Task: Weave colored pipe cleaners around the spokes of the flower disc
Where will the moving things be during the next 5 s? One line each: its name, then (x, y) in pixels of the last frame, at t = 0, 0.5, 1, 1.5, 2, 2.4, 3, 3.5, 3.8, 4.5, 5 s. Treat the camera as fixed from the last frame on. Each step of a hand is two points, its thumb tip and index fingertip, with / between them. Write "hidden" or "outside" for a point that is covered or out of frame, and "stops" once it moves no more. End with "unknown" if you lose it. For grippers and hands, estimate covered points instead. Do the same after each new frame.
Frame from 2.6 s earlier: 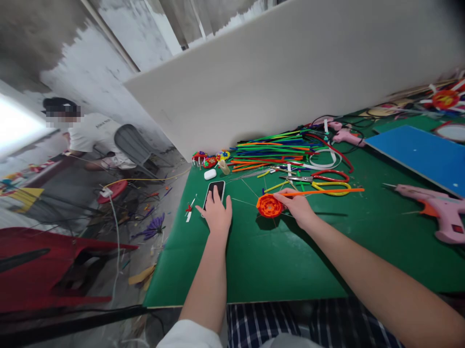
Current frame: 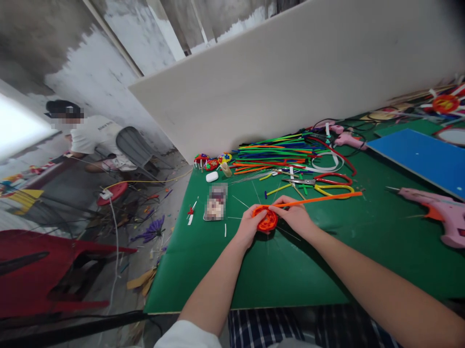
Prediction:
orange pipe-cleaner flower disc with wire spokes: (266, 219) (266, 218) (264, 218) (267, 221) (270, 223) (270, 224) (271, 226) (271, 225) (271, 225) (271, 227) (270, 233)
left hand: (268, 211)/(268, 209) (266, 210)/(266, 207) (265, 210)/(264, 206) (268, 212)/(268, 208) (270, 215)/(272, 211) (269, 216)/(272, 211) (269, 218)/(273, 214) (270, 217)/(273, 212) (270, 216)/(273, 213) (272, 217)/(273, 213) (276, 227)/(278, 220)
right hand: (274, 206)/(274, 208) (274, 208)/(272, 208) (274, 210)/(270, 210) (274, 211)/(274, 212) (272, 214)/(275, 213) (272, 215)/(275, 213) (273, 215)/(272, 213) (275, 211)/(275, 210) (274, 211)/(275, 210) (277, 217)/(268, 207) (275, 217)/(267, 212)

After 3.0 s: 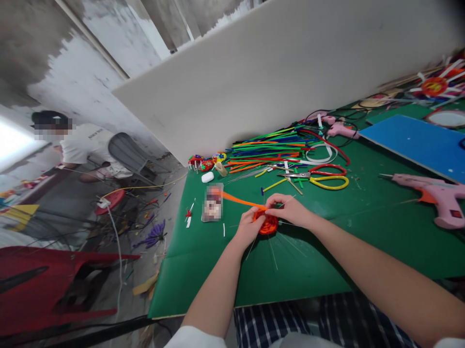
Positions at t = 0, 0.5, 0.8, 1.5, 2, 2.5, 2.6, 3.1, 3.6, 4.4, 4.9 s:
orange pipe-cleaner flower disc with wire spokes: (267, 223) (267, 222) (267, 222) (267, 224) (266, 230) (264, 228) (260, 225) (260, 220) (264, 216) (264, 213) (261, 222)
left hand: (265, 215)/(269, 211) (266, 214)/(268, 209) (266, 213)/(269, 210) (267, 214)/(269, 210) (271, 223)/(273, 216) (269, 222)/(271, 216) (265, 218)/(268, 213) (263, 212)/(266, 210) (258, 210)/(260, 206) (258, 210)/(260, 205) (264, 215)/(263, 212)
right hand: (268, 212)/(267, 210) (269, 208)/(270, 207) (268, 208)/(270, 206) (271, 214)/(263, 205) (270, 214)/(262, 209) (270, 213)/(268, 210) (272, 210)/(270, 207) (269, 209)/(265, 206) (269, 204)/(267, 204) (269, 202)/(269, 202) (268, 214)/(267, 210)

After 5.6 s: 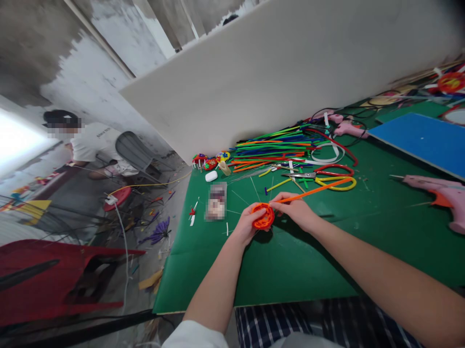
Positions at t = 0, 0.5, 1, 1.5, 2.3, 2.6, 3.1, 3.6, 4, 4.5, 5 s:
left hand: (266, 210)/(267, 209) (260, 205)/(261, 202) (265, 205)/(264, 200) (265, 214)/(266, 199) (262, 206)/(262, 202) (263, 207)/(262, 204) (263, 208)/(263, 204) (265, 209)/(262, 207) (265, 211)/(265, 209) (266, 210)/(266, 202) (268, 212)/(269, 209)
right hand: (272, 204)/(272, 206) (272, 206)/(265, 199) (272, 202)/(266, 197) (275, 200)/(274, 202) (272, 207)/(271, 208) stops

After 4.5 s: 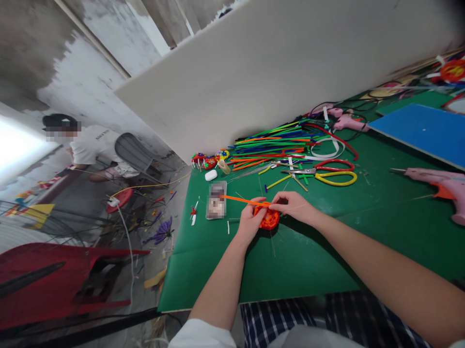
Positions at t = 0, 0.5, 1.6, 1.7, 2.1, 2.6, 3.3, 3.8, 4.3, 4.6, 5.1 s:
orange pipe-cleaner flower disc with wire spokes: (268, 217) (269, 219) (272, 220) (271, 220) (264, 218) (263, 217) (263, 217) (260, 210) stops
left hand: (266, 208)/(266, 200) (268, 209)/(269, 206) (271, 212)/(274, 209) (271, 212)/(273, 209) (266, 210)/(266, 207) (266, 209)/(266, 206) (265, 209)/(267, 207) (261, 203)/(261, 201) (258, 202)/(258, 200) stops
right hand: (271, 207)/(274, 207) (272, 209)/(273, 206) (277, 205)/(275, 203) (276, 205)/(273, 205) (276, 208)/(268, 205) (275, 203)/(269, 202) (276, 205)/(274, 199) (276, 203)/(274, 197) (273, 204)/(268, 200) stops

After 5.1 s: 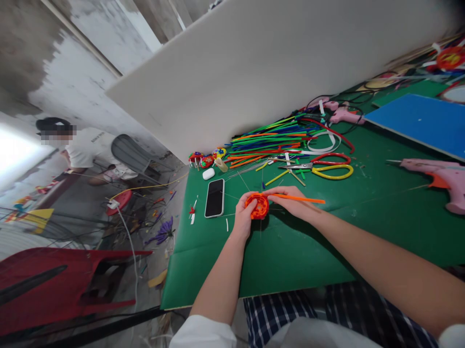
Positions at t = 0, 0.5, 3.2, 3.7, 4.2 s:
orange pipe-cleaner flower disc with wire spokes: (258, 205) (255, 205) (274, 228) stops
right hand: (270, 197)/(263, 194) (268, 202)/(260, 195) (283, 218)/(285, 219) (282, 218)/(285, 219) (285, 222)/(286, 221)

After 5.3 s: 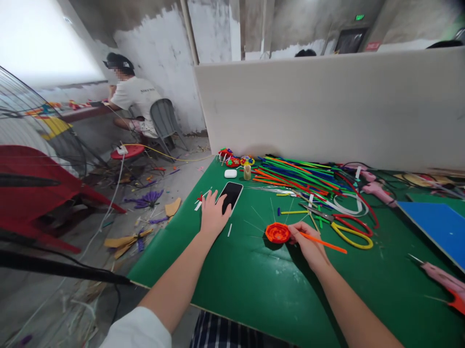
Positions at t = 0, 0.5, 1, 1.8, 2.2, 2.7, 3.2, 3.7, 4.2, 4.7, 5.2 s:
orange pipe-cleaner flower disc with wire spokes: (278, 233) (281, 234) (284, 235) (289, 224) (286, 226) (285, 226) (281, 221) (275, 224) stops
left hand: (229, 206)/(227, 197) (284, 304)/(329, 285) (262, 248)/(281, 237) (234, 221)/(233, 203) (228, 222)/(227, 200) (228, 221)/(227, 204) (281, 215)/(284, 210) (279, 219)/(278, 214) stops

